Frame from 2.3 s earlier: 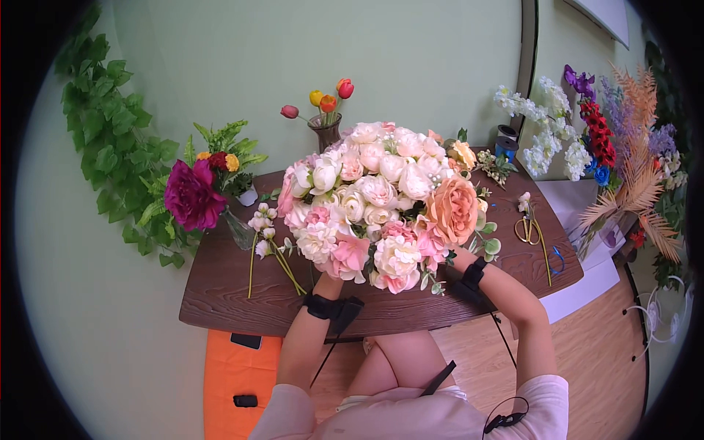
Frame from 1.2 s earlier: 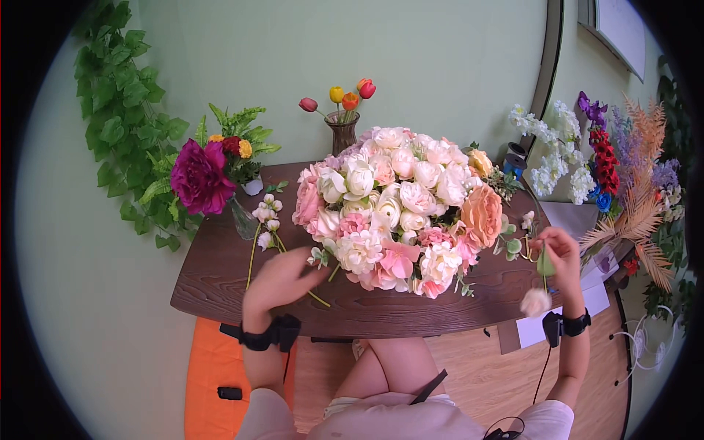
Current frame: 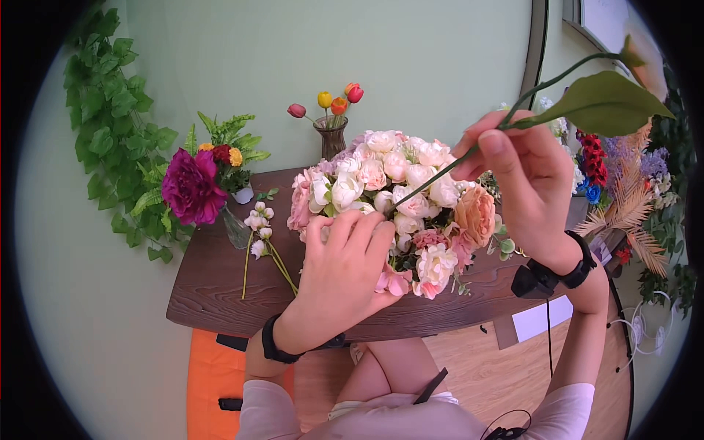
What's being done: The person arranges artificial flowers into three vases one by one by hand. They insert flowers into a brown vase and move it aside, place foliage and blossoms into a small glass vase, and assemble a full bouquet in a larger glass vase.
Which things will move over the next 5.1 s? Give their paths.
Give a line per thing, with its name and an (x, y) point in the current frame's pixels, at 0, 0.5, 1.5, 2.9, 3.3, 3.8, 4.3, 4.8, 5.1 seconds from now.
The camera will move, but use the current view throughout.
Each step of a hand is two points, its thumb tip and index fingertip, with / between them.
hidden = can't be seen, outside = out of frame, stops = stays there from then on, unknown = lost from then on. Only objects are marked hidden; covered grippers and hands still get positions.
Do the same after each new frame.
pale pink flower with dark stem and leaf: (539, 93) (446, 109) (370, 121) (406, 104) (401, 106) (415, 93) (416, 94) (402, 93) (419, 95)
left hand: (396, 277)/(388, 234) (393, 279)/(392, 234) (390, 282)/(393, 233) (372, 232)/(365, 205) (371, 233)/(368, 207) (378, 232)/(373, 202) (372, 230)/(368, 202) (375, 234)/(376, 208) (380, 236)/(381, 210)
right hand: (494, 136)/(478, 132) (407, 178)/(416, 174) (388, 187)/(403, 185) (398, 143)/(411, 152) (395, 164)/(410, 163) (405, 114)/(415, 124) (405, 106)/(415, 123) (395, 151)/(410, 155) (397, 152)/(410, 157)

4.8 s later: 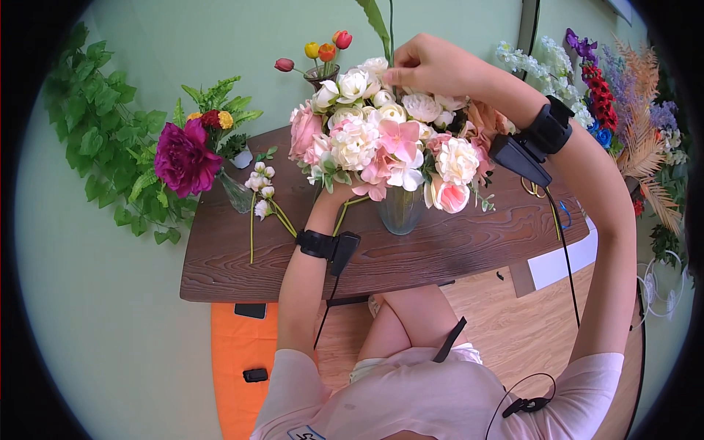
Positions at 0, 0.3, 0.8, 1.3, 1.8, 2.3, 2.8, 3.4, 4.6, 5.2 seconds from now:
pale pink flower with dark stem and leaf: (391, 27) (407, 21) (404, 69) (397, 89) (388, 119) (390, 120) (396, 109) stops
cream-pink flower with light green stem: hidden hidden hidden hidden hidden hidden hidden hidden (606, 178) (581, 122)
left hand: (377, 174)/(377, 148) (383, 175)/(382, 149) (383, 190)/(383, 165) (386, 189)/(386, 169) (387, 189)/(386, 173) (387, 188)/(385, 175) (353, 211)/(351, 201) (325, 195)/(319, 189) (447, 206)/(447, 168) (395, 196)/(405, 152)
right hand: (387, 79)/(404, 84) (388, 77)/(403, 82) (396, 115)/(402, 103) (416, 109)/(420, 101) (417, 125)/(408, 112) (407, 120)/(399, 113) (545, 104)/(524, 94) (509, 217)/(495, 225) (639, 169)/(622, 137) (605, 124)/(579, 97)

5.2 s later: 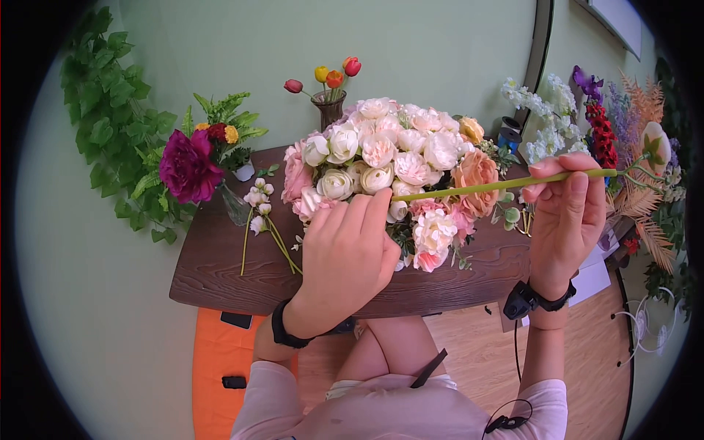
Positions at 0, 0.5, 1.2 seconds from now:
cream-pink flower with light green stem: (561, 177) (546, 159) (372, 119)
right hand: (586, 180)/(563, 151) (497, 167)/(484, 158) (402, 173)/(398, 167)

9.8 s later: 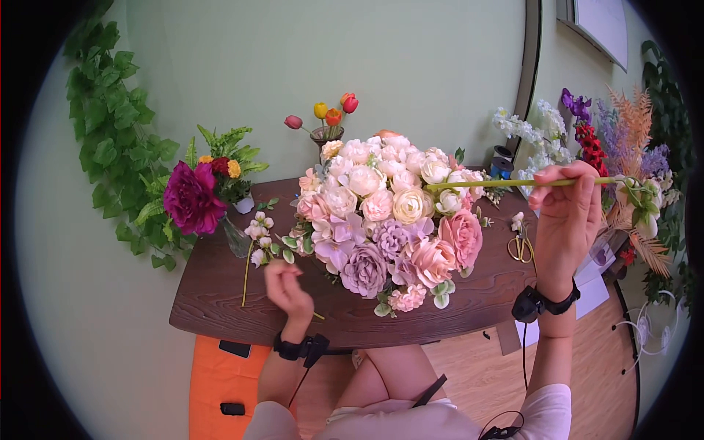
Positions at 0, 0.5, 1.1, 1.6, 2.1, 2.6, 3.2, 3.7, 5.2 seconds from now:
three-bloom cream and pink sprig: (572, 181) (579, 187) (583, 184) (565, 162) (502, 166) (456, 215) (450, 178) (460, 129) (446, 188)
left hand: (294, 272)/(294, 267) (432, 244)/(432, 224) (437, 260)/(420, 219) (434, 271)/(423, 225) (435, 271)/(419, 228) (420, 277)/(405, 229) (334, 259)/(327, 244) unknown
right hand: (593, 181)/(567, 169) (578, 186)/(549, 176) (579, 184)/(551, 172) (549, 163)/(524, 159) (449, 179)/(441, 182) (426, 221)/(429, 197) (436, 209)/(434, 179) (442, 157)/(440, 168) (462, 194)/(454, 174)

